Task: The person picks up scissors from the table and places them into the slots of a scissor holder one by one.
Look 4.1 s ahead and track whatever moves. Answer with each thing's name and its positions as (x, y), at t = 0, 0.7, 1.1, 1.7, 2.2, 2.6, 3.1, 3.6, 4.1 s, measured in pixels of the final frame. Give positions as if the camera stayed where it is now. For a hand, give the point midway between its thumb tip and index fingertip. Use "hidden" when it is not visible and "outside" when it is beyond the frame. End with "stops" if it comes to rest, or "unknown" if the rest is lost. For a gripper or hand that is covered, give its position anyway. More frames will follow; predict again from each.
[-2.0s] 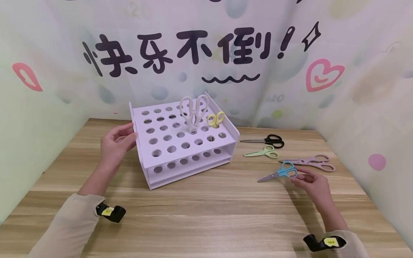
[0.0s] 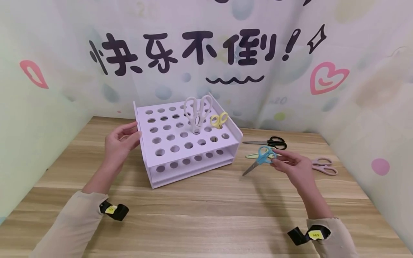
blue scissors: (261, 159) (252, 156) (249, 154) (236, 142) (224, 133) (212, 126) (191, 120) (178, 115) (174, 119)
right hand: (272, 154) (262, 151) (260, 149) (247, 136) (234, 126) (222, 118) (200, 110) (186, 105) (180, 111)

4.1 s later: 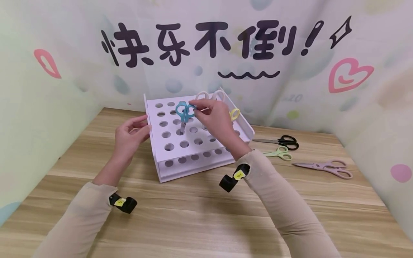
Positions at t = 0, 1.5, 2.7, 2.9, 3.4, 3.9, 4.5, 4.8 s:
blue scissors: (185, 115) (179, 128) stops
right hand: (191, 107) (184, 122) (188, 122) (190, 123) (208, 123) (238, 125) (263, 130) (278, 134)

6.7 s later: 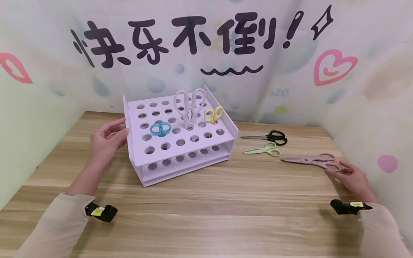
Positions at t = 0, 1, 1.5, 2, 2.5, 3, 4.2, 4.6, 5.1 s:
large pink scissors: (313, 161) (312, 161) (315, 162) (321, 165) (322, 162) (325, 158) (313, 153) (300, 150) (283, 153)
right hand: (333, 165) (330, 166) (330, 168) (342, 168) (346, 160) (348, 151) (329, 133) (317, 128) (302, 123)

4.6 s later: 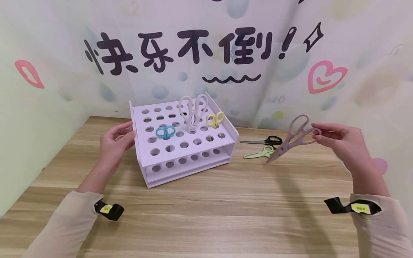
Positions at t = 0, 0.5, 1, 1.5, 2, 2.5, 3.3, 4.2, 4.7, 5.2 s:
large pink scissors: (290, 140) (275, 139) (258, 133) (248, 120) (246, 106) (239, 102) (238, 104) (228, 116) stops
right hand: (311, 131) (297, 127) (281, 119) (269, 100) (266, 82) (258, 77) (255, 79) (238, 97) (235, 98) (234, 98)

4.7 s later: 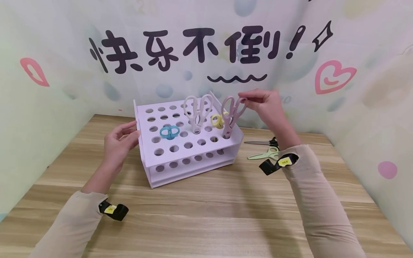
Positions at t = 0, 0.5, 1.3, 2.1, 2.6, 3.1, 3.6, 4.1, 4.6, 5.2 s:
right hand: (241, 98) (240, 99) (262, 99) (275, 134) (281, 147) (280, 152) (278, 154) (276, 156) stops

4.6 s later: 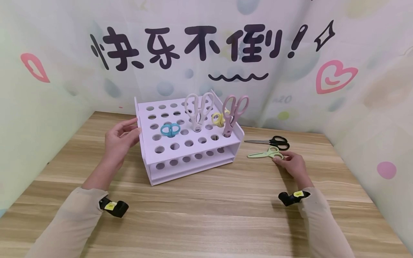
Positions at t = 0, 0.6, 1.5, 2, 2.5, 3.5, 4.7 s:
light green scissors: (268, 153) (268, 154) (271, 150) (269, 146) (266, 143) (242, 139) (215, 121)
right hand: (276, 155) (276, 157) (284, 151) (281, 144) (279, 140) (256, 132) (227, 112)

